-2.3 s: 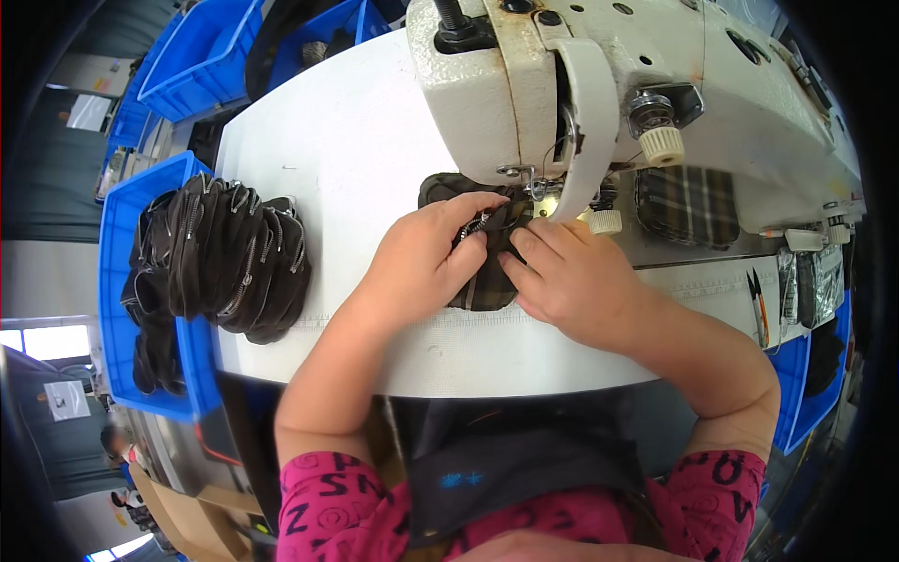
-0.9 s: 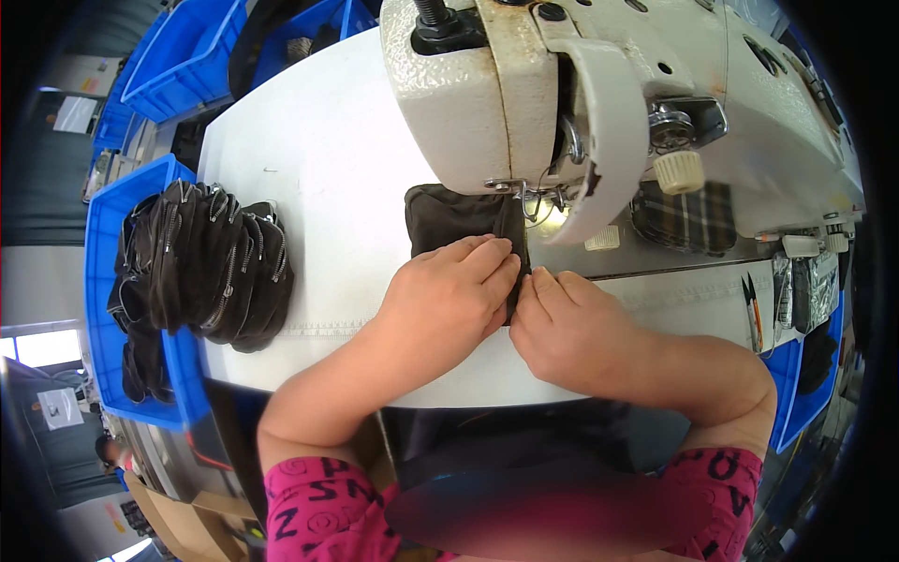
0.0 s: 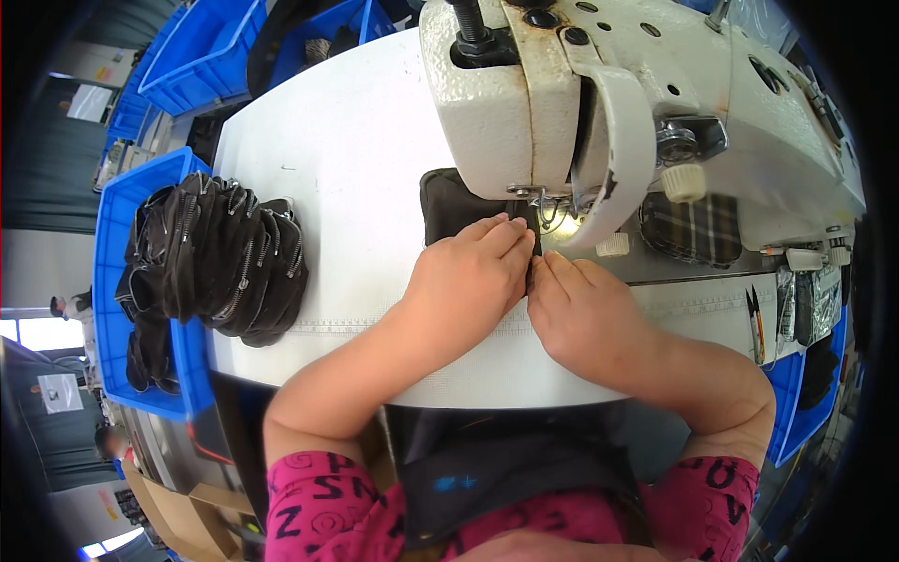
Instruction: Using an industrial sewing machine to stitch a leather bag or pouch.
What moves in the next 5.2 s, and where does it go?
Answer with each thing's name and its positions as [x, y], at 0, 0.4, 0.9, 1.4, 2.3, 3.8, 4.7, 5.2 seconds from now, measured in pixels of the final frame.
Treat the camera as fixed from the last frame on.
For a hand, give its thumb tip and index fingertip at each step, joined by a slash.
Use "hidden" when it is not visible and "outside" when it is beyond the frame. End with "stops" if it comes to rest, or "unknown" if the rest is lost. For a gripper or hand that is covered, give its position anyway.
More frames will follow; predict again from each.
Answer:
dark zippered pouch: [475, 229] [475, 229] [476, 242] [470, 238] [469, 217] [464, 216] [454, 212] [453, 207]
left hand: [513, 271]/[530, 232] [495, 245]/[505, 236] [495, 300]/[499, 280] [496, 265]/[521, 241] [509, 264]/[524, 239] [504, 257]/[527, 232] [507, 250]/[524, 225] [496, 245]/[521, 223]
right hand: [551, 314]/[545, 286] [552, 303]/[547, 281] [553, 312]/[542, 281] [553, 313]/[549, 300] [553, 295]/[548, 280] [549, 285]/[540, 270] [557, 274]/[535, 243] [552, 276]/[534, 244]

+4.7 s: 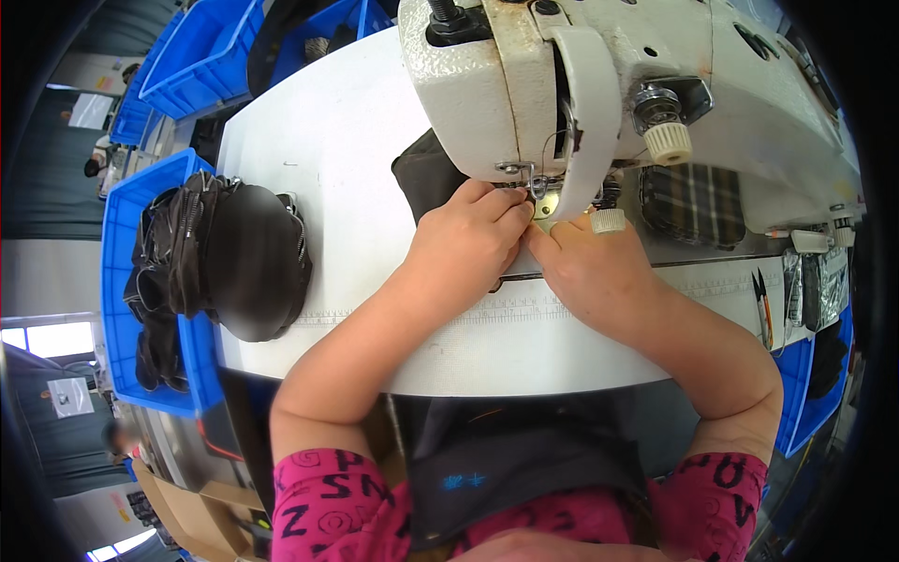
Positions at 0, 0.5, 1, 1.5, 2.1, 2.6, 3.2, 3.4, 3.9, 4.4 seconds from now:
dark zippered pouch: [455, 200] [454, 195] [446, 193] [451, 195] [452, 220] stops
left hand: [510, 236]/[525, 210] [498, 231]/[522, 209] [511, 232]/[524, 199] [495, 211]/[510, 201] [488, 257]/[507, 234] [494, 230]/[518, 203] [511, 231]/[524, 215] [503, 240]/[521, 223] [505, 246]/[522, 220] [509, 244]/[522, 215]
right hand: [561, 259]/[537, 228] [556, 261]/[536, 229] [567, 249]/[547, 216] [553, 266]/[517, 238] [541, 277]/[530, 261] [535, 275]/[523, 252] [542, 274]/[533, 262] [544, 275]/[533, 261] [554, 274]/[536, 253] [551, 278]/[529, 251]

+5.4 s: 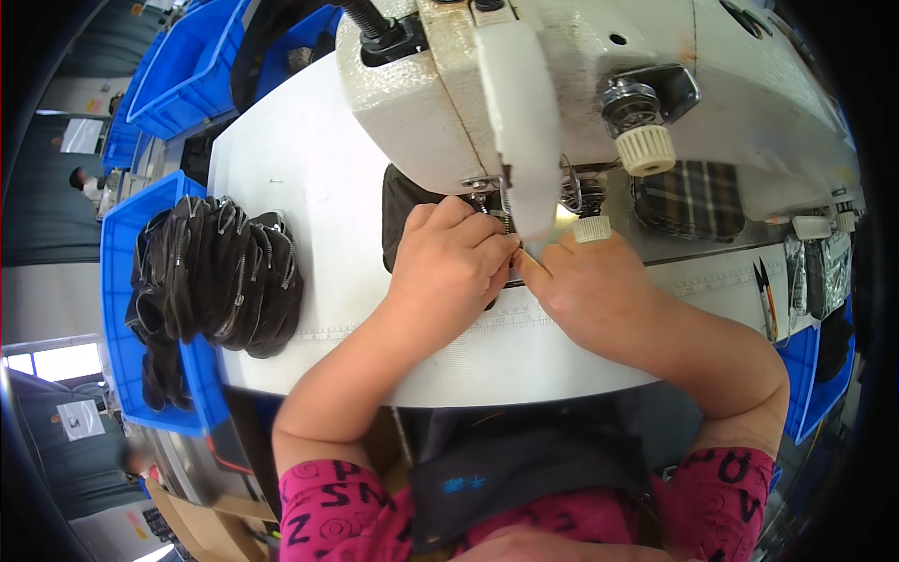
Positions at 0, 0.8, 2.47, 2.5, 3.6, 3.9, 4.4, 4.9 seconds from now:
left hand: [501, 259]/[511, 242] [508, 243]/[510, 232] [470, 251]/[490, 220] [468, 251]/[487, 219] [495, 236]/[499, 222] [498, 253]/[512, 233] [506, 252]/[515, 237] [504, 239]/[507, 220]
right hand: [548, 287]/[528, 258] [564, 271]/[543, 241] [546, 263]/[525, 234] [546, 261]/[525, 231] [546, 265]/[528, 238] [547, 279]/[535, 263] [553, 278]/[535, 256] [554, 264]/[536, 239]

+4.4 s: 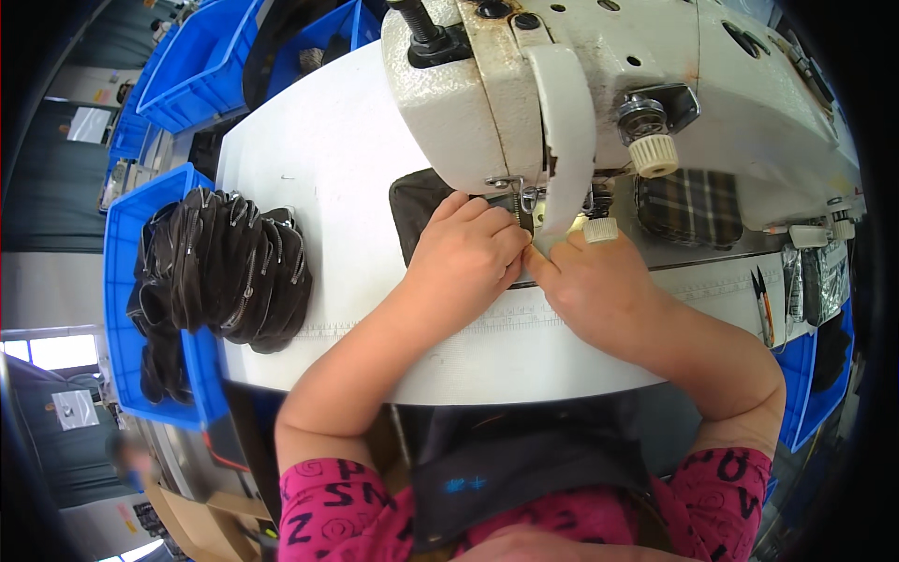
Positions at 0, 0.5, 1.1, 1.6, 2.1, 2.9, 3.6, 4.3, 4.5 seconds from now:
dark zippered pouch: [449, 223] [449, 221] [450, 222] [450, 234] [455, 237] [452, 237] [458, 246] [454, 249] [462, 255]
left hand: [512, 255]/[522, 241] [511, 243]/[515, 224] [510, 241]/[520, 223] [515, 252]/[516, 231] [512, 258]/[515, 222] [518, 257]/[516, 224] [505, 231]/[500, 214] [512, 241]/[515, 224] [512, 246]/[515, 227]
right hand: [557, 282]/[541, 260] [559, 268]/[542, 243] [559, 272]/[541, 242] [563, 264]/[539, 228] [566, 261]/[546, 233] [574, 247]/[551, 218] [566, 247]/[561, 243] [560, 256]/[539, 232] [565, 256]/[545, 232]

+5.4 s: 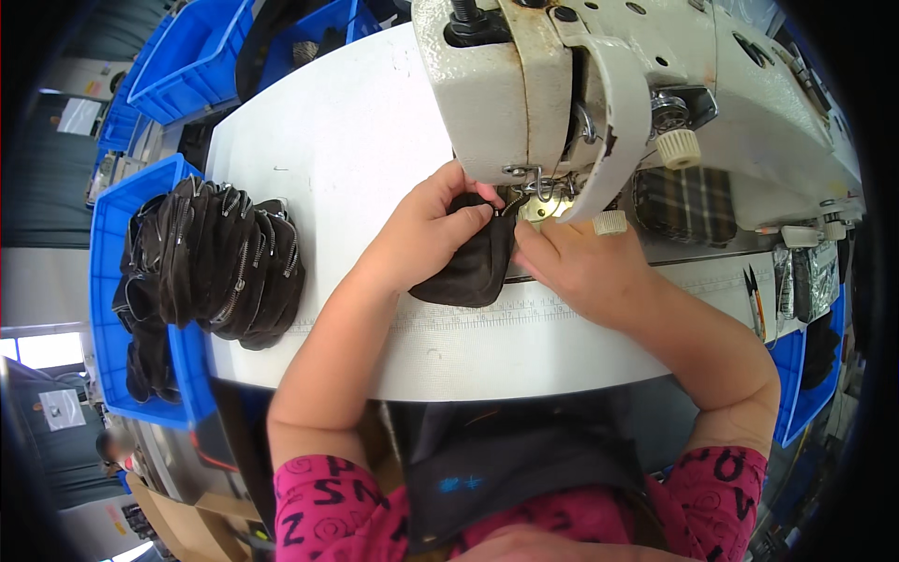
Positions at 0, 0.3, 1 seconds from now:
left hand: [489, 215]/[496, 202] [493, 208]/[497, 201] [474, 204]/[448, 186]
right hand: [545, 253]/[535, 234] [546, 250]/[534, 232] [537, 266]/[531, 259]

